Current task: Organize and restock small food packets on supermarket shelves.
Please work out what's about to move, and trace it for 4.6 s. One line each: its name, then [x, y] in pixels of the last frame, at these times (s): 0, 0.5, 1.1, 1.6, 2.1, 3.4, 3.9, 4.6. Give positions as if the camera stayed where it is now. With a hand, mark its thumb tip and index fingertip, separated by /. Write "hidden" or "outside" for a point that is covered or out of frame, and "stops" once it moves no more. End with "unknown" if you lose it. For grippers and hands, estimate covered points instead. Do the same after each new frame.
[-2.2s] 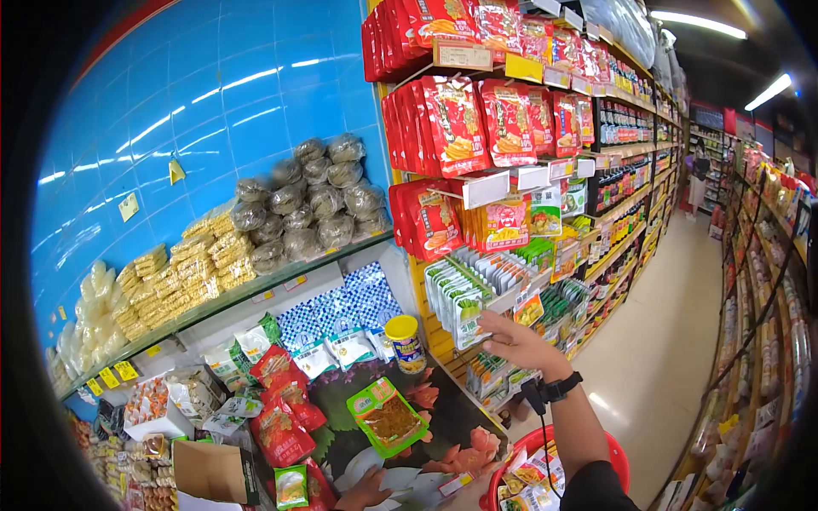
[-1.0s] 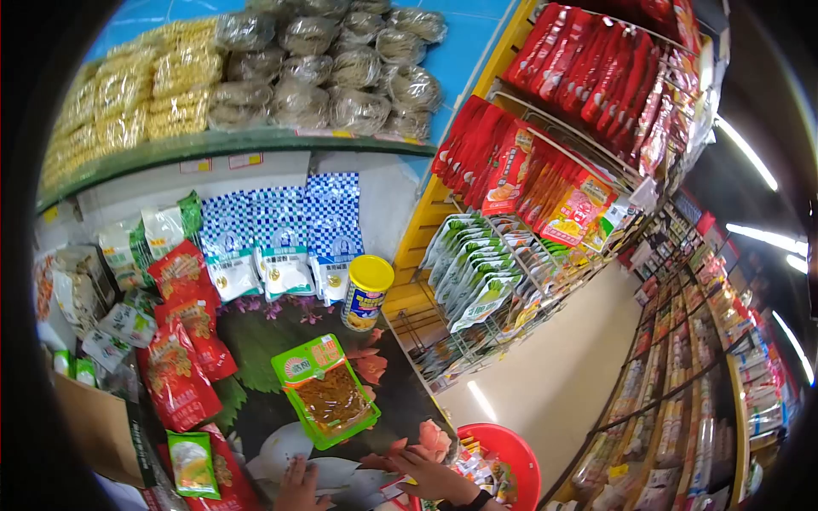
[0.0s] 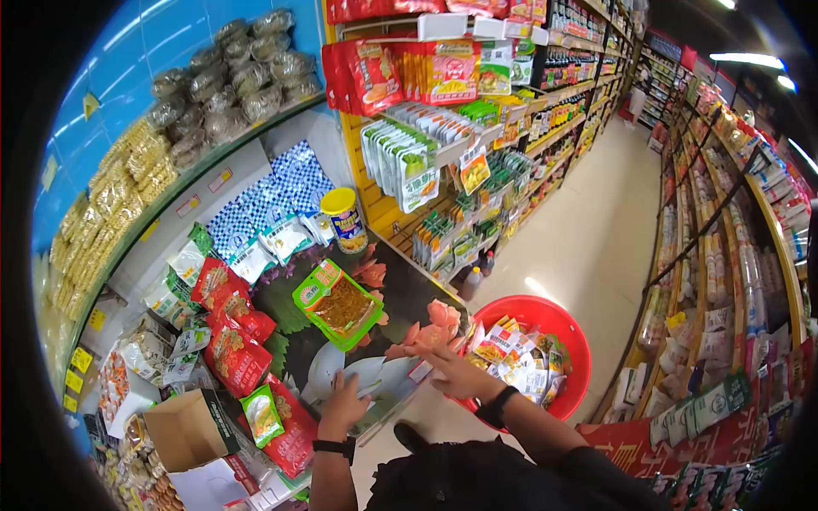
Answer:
left hand: [368, 398]/[353, 373] [449, 421]/[430, 396] [475, 414]/[469, 409] [507, 413]/[501, 417] [535, 424]/[527, 423] [574, 320]/[565, 324] [570, 360]/[561, 364] [571, 375]/[565, 379]
right hand: [433, 383]/[419, 352] [566, 397]/[564, 384] [583, 396]/[580, 387] [602, 355]/[595, 349] [610, 352]/[604, 348] [622, 320]/[620, 323] [583, 278]/[578, 279] [612, 301]/[608, 303]

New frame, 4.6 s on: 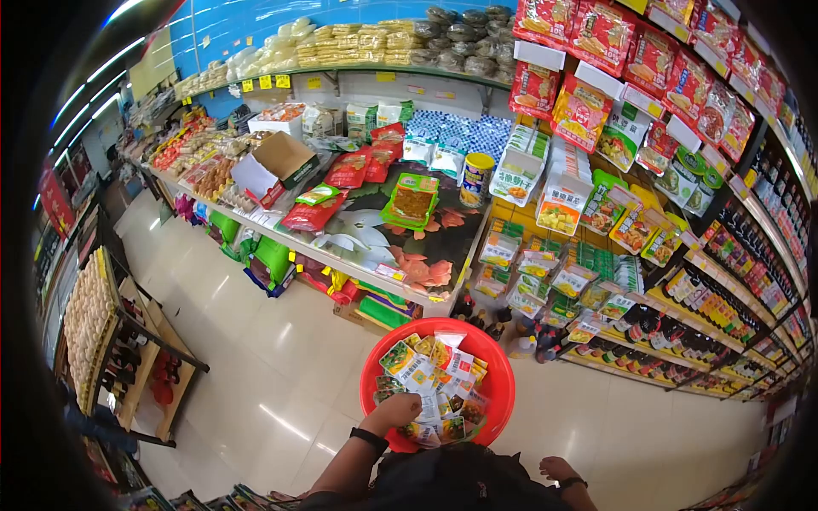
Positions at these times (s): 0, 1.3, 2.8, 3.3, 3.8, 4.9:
left hand: [420, 410]/[417, 408] [552, 391]/[550, 388] unknown
right hand: [539, 464]/[538, 464] [603, 432]/[599, 430] unknown

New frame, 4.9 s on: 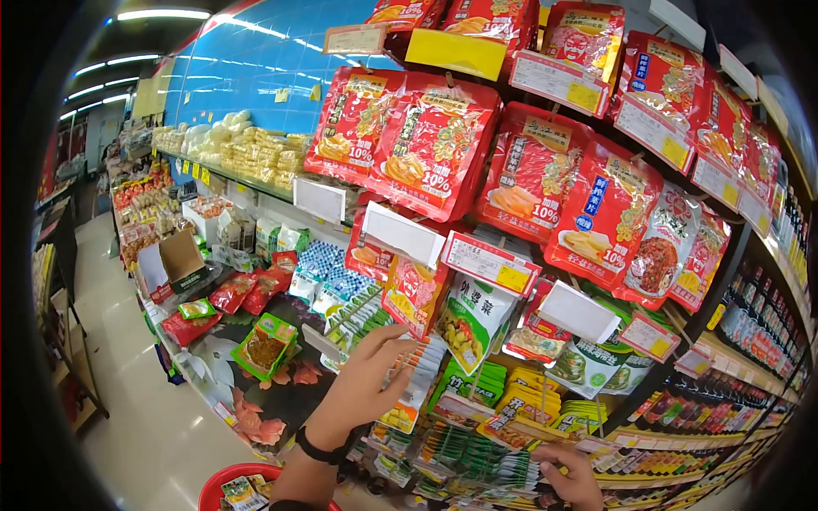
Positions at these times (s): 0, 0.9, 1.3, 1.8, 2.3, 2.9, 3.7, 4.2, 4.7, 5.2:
bunch of red pickle packets with dark label: [530, 172] [530, 172] [530, 172] [530, 172] [530, 172] [530, 172] [515, 171] stops
bunch of red pickle packets with blue label: [603, 213] [603, 213] [603, 213] [603, 213] [603, 213] [603, 213] [603, 213] [603, 213] [603, 213] [592, 243]
left hand: [409, 372]/[415, 347] [400, 380]/[402, 369] [399, 381]/[401, 370] [401, 383]/[403, 371] [403, 379]/[406, 374] [404, 382]/[406, 375] [401, 386]/[402, 381] stops
right hand: [542, 465]/[538, 454] [543, 456]/[541, 449] [545, 458]/[542, 450] [556, 462]/[549, 449] [616, 396]/[620, 356] [574, 248]/[550, 194] [533, 191]/[520, 162] [528, 174]/[522, 145] [528, 158]/[523, 133] [537, 212]/[528, 165]

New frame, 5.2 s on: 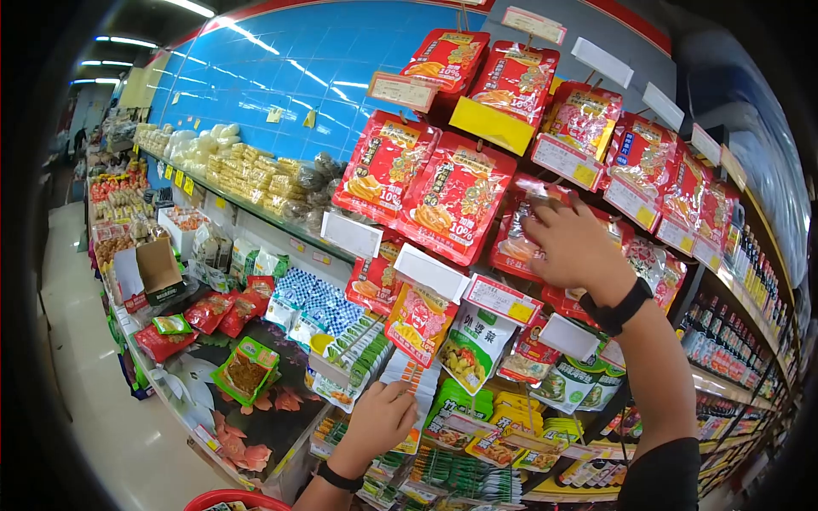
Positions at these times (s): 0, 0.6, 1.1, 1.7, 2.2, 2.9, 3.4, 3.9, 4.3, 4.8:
bunch of red pickle packets with dark label: [521, 230] [559, 234] [557, 218] [529, 221] [525, 230] [518, 245] [502, 243] [513, 243] [515, 253] [522, 225]
bunch of red pickle packets with blue label: [575, 284] [632, 254] [649, 270] [641, 270] [636, 264] [635, 257] [637, 252] [629, 256] [618, 259] [610, 259]
left hand: [414, 408]/[410, 405] [461, 378]/[467, 363] [565, 259]/[570, 243] [561, 240]/[538, 222] [548, 226]/[533, 215] [557, 238]/[552, 202] [535, 245]/[531, 222] [537, 250]/[528, 235] [540, 252]/[526, 238] [553, 378]/[568, 361]
right hand: [537, 260]/[532, 222] [583, 293]/[584, 274] [618, 301]/[612, 294] [615, 309]/[612, 291] [611, 310]/[608, 293] [614, 313]/[609, 298] [616, 317]/[612, 299] [617, 322]/[614, 303] [612, 327]/[609, 305] [609, 341]/[604, 319]

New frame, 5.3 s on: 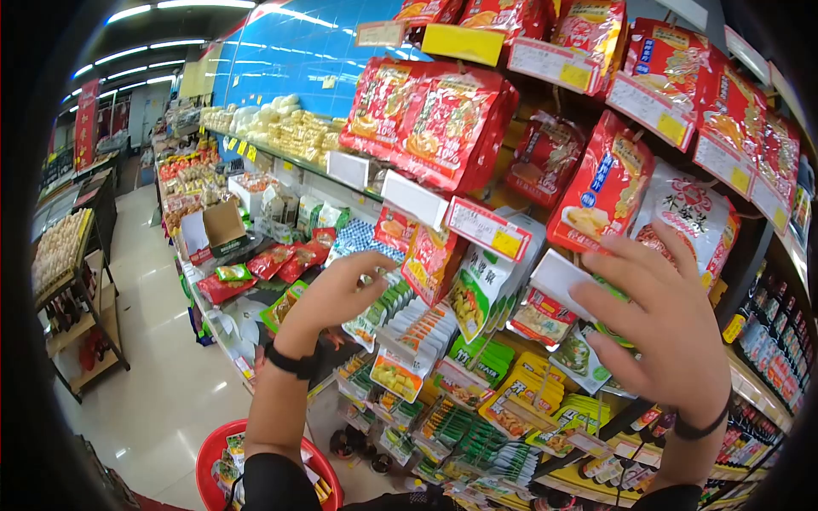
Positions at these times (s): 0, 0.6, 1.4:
left hand: [386, 286]/[392, 267] [421, 271]/[405, 232] [403, 216]/[393, 196]
right hand: [604, 341]/[590, 295] [588, 469]/[586, 447] [600, 483]/[601, 461]

